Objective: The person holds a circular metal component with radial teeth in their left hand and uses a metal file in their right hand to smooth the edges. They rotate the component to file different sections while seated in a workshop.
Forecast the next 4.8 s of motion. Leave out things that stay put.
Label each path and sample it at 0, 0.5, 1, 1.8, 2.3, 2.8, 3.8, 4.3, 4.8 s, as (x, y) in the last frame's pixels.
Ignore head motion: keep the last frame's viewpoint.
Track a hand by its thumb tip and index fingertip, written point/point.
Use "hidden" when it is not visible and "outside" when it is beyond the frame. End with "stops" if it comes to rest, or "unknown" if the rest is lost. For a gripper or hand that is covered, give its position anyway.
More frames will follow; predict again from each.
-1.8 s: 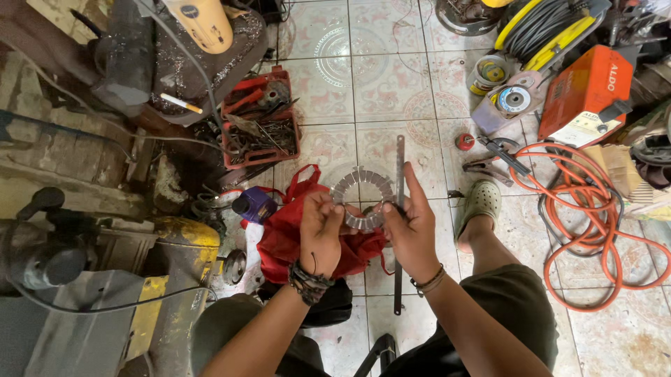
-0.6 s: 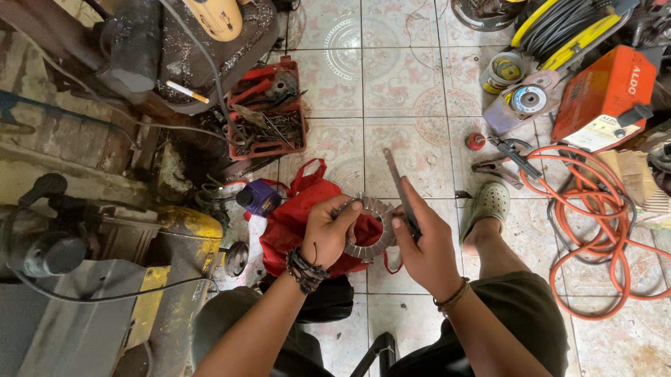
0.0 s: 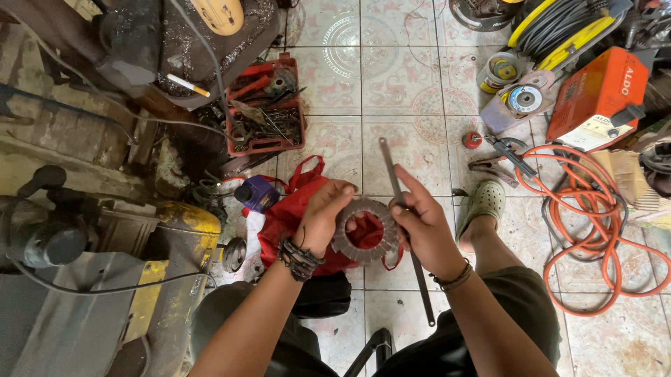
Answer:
toothed metal clutch ring: (365, 230) (391, 185) (373, 181) (356, 166) (353, 163) (349, 160) (356, 166) (347, 161) (353, 165)
thin metal hacksaw blade (file): (406, 225) (419, 221) (412, 216) (374, 197) (365, 195) stops
left hand: (352, 189)/(355, 193) (392, 223)/(389, 230) (364, 204)/(365, 215) (357, 193)/(366, 216) (350, 189)/(357, 211) (344, 187)/(353, 201) (346, 193)/(350, 213) (346, 186)/(340, 210) (349, 191)/(339, 215)
right hand: (397, 212)/(398, 169) (425, 198)/(450, 173) (402, 206)/(429, 169) (388, 228)/(380, 193) (388, 233)/(370, 197) stops

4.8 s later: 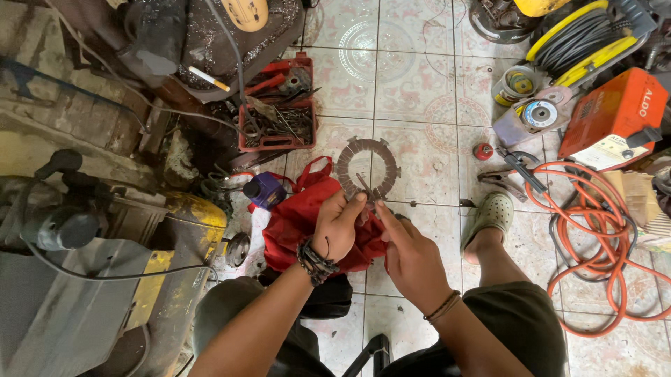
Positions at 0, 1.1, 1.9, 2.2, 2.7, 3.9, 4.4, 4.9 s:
toothed metal clutch ring: (368, 169) (354, 159) (357, 161) (362, 166) (367, 168) (356, 160) (354, 158) (338, 152)
left hand: (362, 195)/(351, 217) (350, 189)/(351, 215) (352, 190)/(343, 214) (357, 195)/(343, 220) (361, 195)/(353, 218) (355, 189)/(345, 215) (350, 185)/(346, 207) (335, 179)/(327, 208)

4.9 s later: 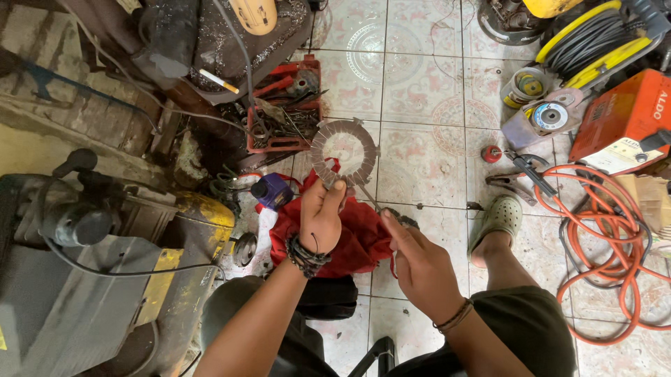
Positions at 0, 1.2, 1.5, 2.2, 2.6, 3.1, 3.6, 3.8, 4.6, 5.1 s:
toothed metal clutch ring: (344, 153) (370, 168) (364, 167) (370, 173) (359, 164) (344, 152) (363, 161) (356, 158) (373, 170) (361, 165)
left hand: (341, 180)/(332, 208) (361, 196)/(367, 218) (351, 193)/(367, 210) (362, 198)/(368, 220) (357, 189)/(350, 214) (342, 179)/(338, 205) (350, 196)/(357, 210) (354, 187)/(351, 212) (369, 196)/(354, 222) (358, 188)/(349, 214)
right hand: (403, 248)/(388, 215) (403, 241)/(381, 204) (402, 246)/(383, 208) (401, 240)/(379, 200) (402, 248)/(387, 209) (414, 245)/(399, 208) (412, 242)/(392, 205) (407, 244)/(392, 209) (403, 249)/(389, 207) (402, 250)/(386, 208)

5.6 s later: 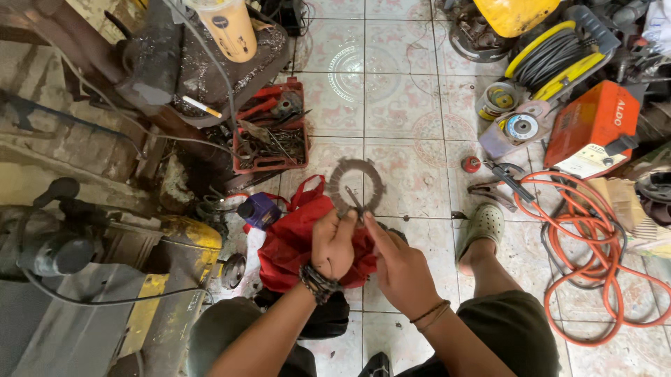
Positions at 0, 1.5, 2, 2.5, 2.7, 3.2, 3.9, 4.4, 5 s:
toothed metal clutch ring: (355, 186) (345, 182) (343, 181) (356, 189) (342, 181) (347, 185) (345, 186) (353, 189) (347, 184)

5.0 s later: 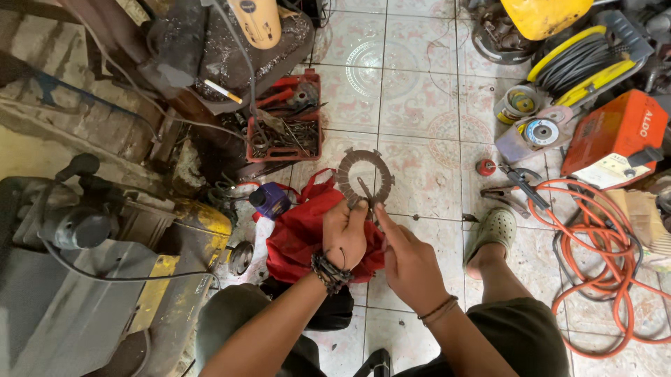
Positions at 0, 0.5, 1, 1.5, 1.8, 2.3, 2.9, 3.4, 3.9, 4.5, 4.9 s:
toothed metal clutch ring: (365, 178) (336, 158) (357, 167) (379, 186) (389, 215) (346, 189) (360, 198) (338, 184) (391, 215) (362, 184) (361, 181)
thin metal hacksaw blade (file): (373, 201) (377, 222) (418, 231) (434, 224) (432, 225) (386, 203) (383, 201) (417, 223) (421, 250) (425, 222) (384, 215)
left hand: (362, 201)/(354, 226) (333, 182)/(328, 208) (353, 197)/(328, 219) (384, 218)/(385, 243) (394, 228)/(401, 224) (349, 202)/(354, 210) (370, 207)/(372, 212) (342, 197)/(346, 200) (382, 213)/(396, 231) (366, 211)/(370, 226) (363, 206)/(368, 226)
right hand: (393, 246)/(381, 208) (406, 264)/(386, 226) (426, 249)/(427, 239) (425, 219)/(451, 184) (421, 223)/(439, 185) (409, 242)/(392, 209) (408, 242)/(387, 209) (412, 236)/(413, 197) (417, 232)/(431, 195) (422, 234)/(423, 198) (414, 249)/(392, 218)

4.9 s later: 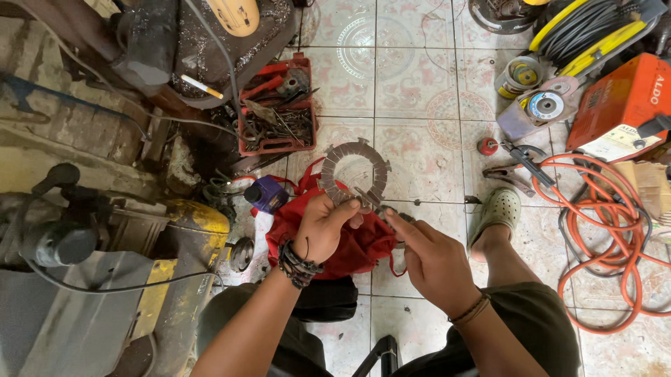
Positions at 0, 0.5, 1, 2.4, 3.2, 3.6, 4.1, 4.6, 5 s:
toothed metal clutch ring: (354, 174) (352, 174) (358, 179) (349, 173) (358, 180) (335, 167) (328, 156) (336, 161) (343, 169)
left hand: (358, 200)/(364, 220) (354, 201)/(359, 215) (363, 206)/(366, 223) (354, 202)/(362, 214) (363, 204)/(350, 230) (340, 191)/(346, 212) (336, 188)/(338, 214) (339, 196)/(341, 214) (350, 197)/(357, 216)

